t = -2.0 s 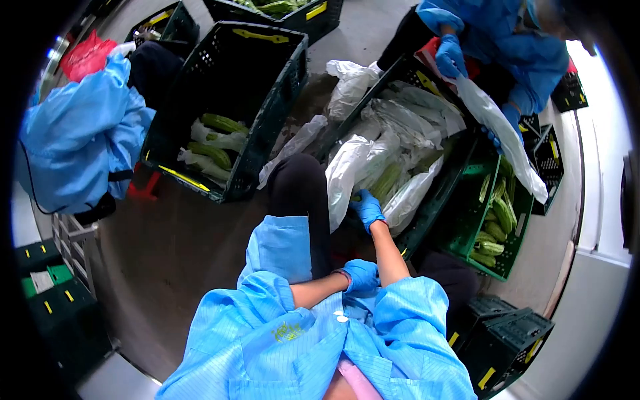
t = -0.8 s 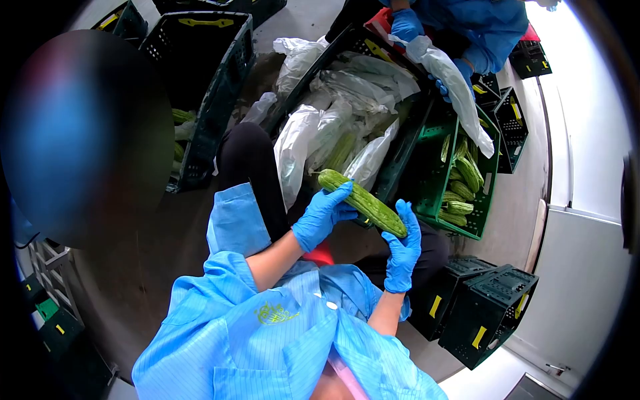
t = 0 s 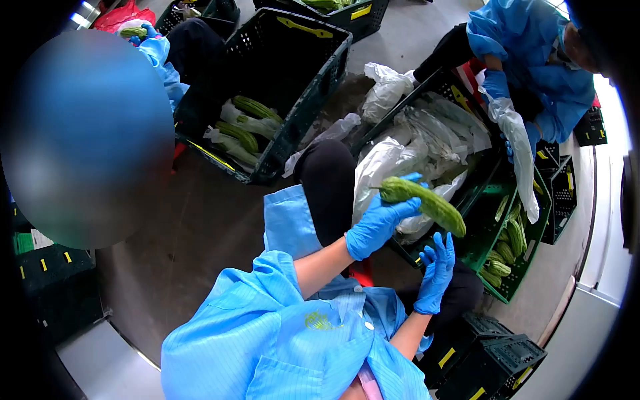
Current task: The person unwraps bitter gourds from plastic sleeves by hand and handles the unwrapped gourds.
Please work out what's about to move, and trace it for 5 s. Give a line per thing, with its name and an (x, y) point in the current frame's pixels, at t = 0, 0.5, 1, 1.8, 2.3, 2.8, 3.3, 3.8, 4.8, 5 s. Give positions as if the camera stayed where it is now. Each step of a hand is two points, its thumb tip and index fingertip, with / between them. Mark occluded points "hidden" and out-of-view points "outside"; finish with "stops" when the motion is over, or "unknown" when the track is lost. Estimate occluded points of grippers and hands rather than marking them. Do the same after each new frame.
bare green bitter gourd: (425, 201) (419, 214) (407, 163) (338, 147) (334, 148) outside hidden hidden hidden hidden
pale green bitter gourd: (406, 188) (406, 188) (406, 188) (406, 188) (406, 188) (406, 188) (406, 188) (406, 188) (397, 196) (431, 212)
clear plastic sleeve: (406, 190) (406, 190) (406, 190) (406, 190) (406, 190) (406, 190) (406, 190) (406, 190) (398, 197) (432, 215)
left hand: (417, 203)/(418, 178) (428, 218)/(427, 203) (395, 82)/(391, 84) (402, 65)/(404, 72) (407, 64)/(409, 71) (365, 28)/(361, 12) (350, 20)/(355, 13) (356, 34)/(369, 31) (375, 39)/(390, 36) (409, 54)/(425, 59)
right hand: (446, 252)/(449, 236) (397, 242)/(400, 227) (402, 180)/(401, 181) (354, 174)/(351, 168) (352, 172)/(347, 179) (374, 8)/(376, 1) (441, 149)/(432, 145) (408, 185)/(413, 188) (407, 188)/(423, 186) (466, 226)/(473, 225)

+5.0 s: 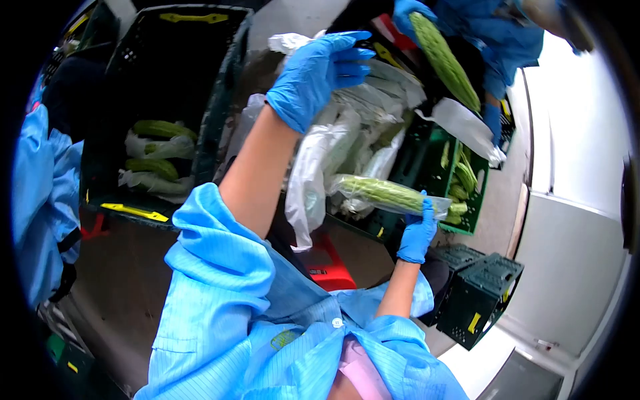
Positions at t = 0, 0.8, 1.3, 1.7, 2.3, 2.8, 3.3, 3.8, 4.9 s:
pale green bitter gourd: (385, 193) (422, 249) (437, 243) (431, 240) (427, 253) (436, 297) (446, 322) (427, 319) (457, 300)
clear plastic sleeve: (387, 195) (427, 249) (438, 244) (431, 242) (424, 253) (431, 294) (435, 318) (401, 313) (416, 262)
left hand: (347, 37)/(366, 38) (400, 267)/(415, 236) (407, 235)/(427, 213) (405, 230)/(427, 210) (398, 242)/(420, 226) (397, 305)/(408, 279) (410, 318)/(407, 305) (389, 303)/(384, 297) (404, 244)/(400, 239)
right hand: (427, 202)/(432, 195) (463, 272)/(484, 254) (467, 271)/(468, 265) (448, 265)/(460, 255) (447, 270)/(451, 259) (462, 301)/(471, 289) (476, 326)/(475, 316) (454, 323)/(453, 314) (479, 320)/(476, 307)

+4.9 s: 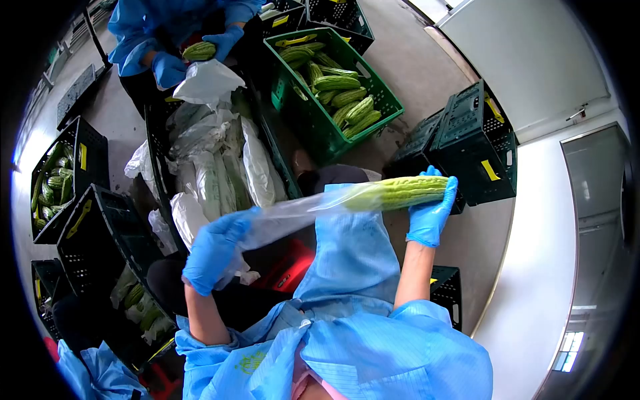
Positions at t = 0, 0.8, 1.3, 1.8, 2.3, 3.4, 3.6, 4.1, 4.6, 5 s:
pale green bitter gourd: (396, 193) (335, 205) (306, 213) (303, 211) (304, 211) (156, 212) (42, 185) hidden hidden hidden
clear plastic sleeve: (292, 215) (234, 203) stops
left hand: (243, 223)/(250, 218) (309, 239)/(295, 197) (289, 226)/(308, 234) (285, 222)/(306, 231) (289, 226)/(309, 230) (155, 220)/(168, 214) (41, 217)/(53, 186) (166, 211)/(159, 202) (168, 205)/(163, 199) (164, 207)/(166, 208)
right hand: (455, 182)/(438, 172) (379, 170)/(367, 162) (322, 186)/(316, 177) (304, 215)/(310, 183) (302, 214)/(304, 185) (275, 211)/(269, 209) (273, 214)/(265, 216) (275, 244)/(275, 237) (281, 254)/(280, 250) (277, 263)/(278, 258)

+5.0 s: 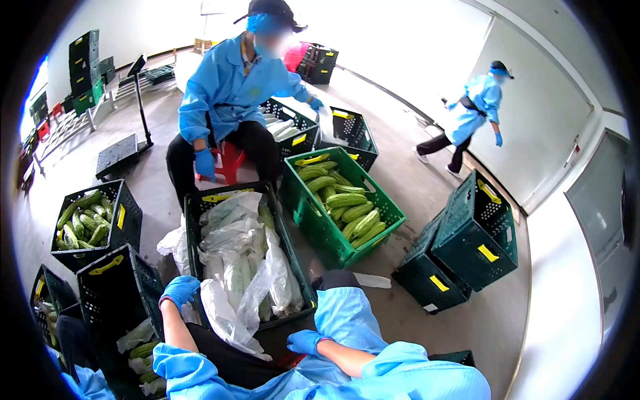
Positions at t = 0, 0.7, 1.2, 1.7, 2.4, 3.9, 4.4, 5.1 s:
left hand: (198, 283)/(198, 285) (196, 288)/(194, 290) (204, 294)/(191, 285) (204, 310)/(199, 313) (205, 313)/(203, 315) (209, 311)/(204, 313) (213, 314)/(208, 315) (214, 310)/(199, 310)
right hand: (289, 348)/(290, 345) (284, 349)/(285, 347) (279, 328)/(283, 329) (294, 324)/(298, 324) (295, 308)/(293, 313) (276, 333)/(275, 340) (276, 338)/(279, 340) (282, 350)/(284, 348)

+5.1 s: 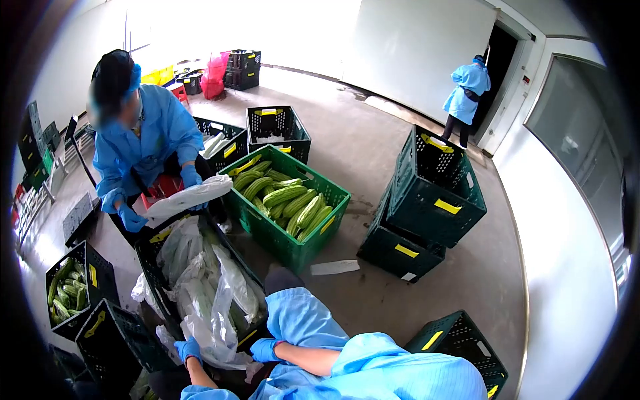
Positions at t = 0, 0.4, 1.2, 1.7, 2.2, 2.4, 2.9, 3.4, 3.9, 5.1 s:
clear plastic sleeve: (222, 310) (222, 310) (222, 310) (222, 310) (243, 339) (246, 339) (224, 318) (207, 323) (133, 337) hidden
empty white wrapper: (203, 338) (203, 338) (203, 338) (203, 338) (197, 338) (196, 345) (193, 353) (199, 335) (127, 335) hidden
left hand: (189, 337)/(177, 341) (156, 303)/(135, 293) (168, 324)/(165, 321) (175, 346)/(165, 344) (212, 348)/(191, 349) (196, 359)/(189, 360) (205, 359)/(196, 348) (211, 343)/(214, 334) (131, 341)/(128, 342) (218, 319)/(203, 308)
right hand: (256, 360)/(259, 358) (255, 360)/(259, 357) (242, 354)/(241, 350) (230, 313)/(199, 305) (244, 311)/(239, 310) (244, 311)/(240, 313) (238, 315)/(218, 319) (227, 320)/(199, 325) (201, 247)/(192, 226) (220, 231)/(219, 212)

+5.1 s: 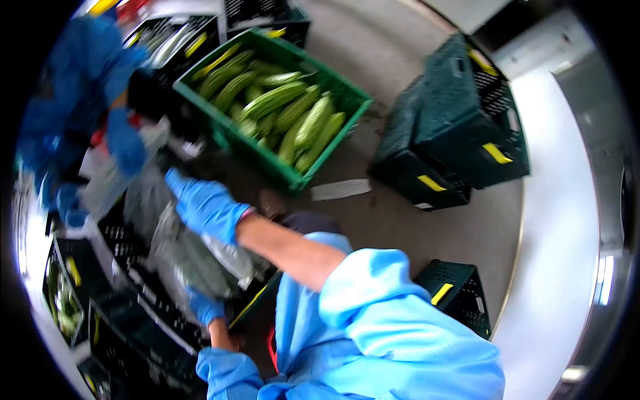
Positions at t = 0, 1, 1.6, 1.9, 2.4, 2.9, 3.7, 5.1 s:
gourd in white wrapping: (180, 262) (184, 304) (206, 324) (202, 331) (207, 332) (205, 335) (181, 378) (180, 383)
left hand: (209, 294)/(189, 285) (199, 326)/(196, 315) (247, 353)/(234, 332) (236, 345)/(223, 329) (225, 349)/(225, 332) (224, 349)/(223, 333) (178, 394)/(172, 369) (179, 396)/(171, 373)
right hand: (180, 203)/(172, 171) (188, 238)/(179, 221) (180, 333)/(180, 323) (195, 351)/(185, 331) (197, 326)/(209, 318) (198, 340)/(201, 328) (203, 341)/(213, 334) (230, 366)/(219, 360)

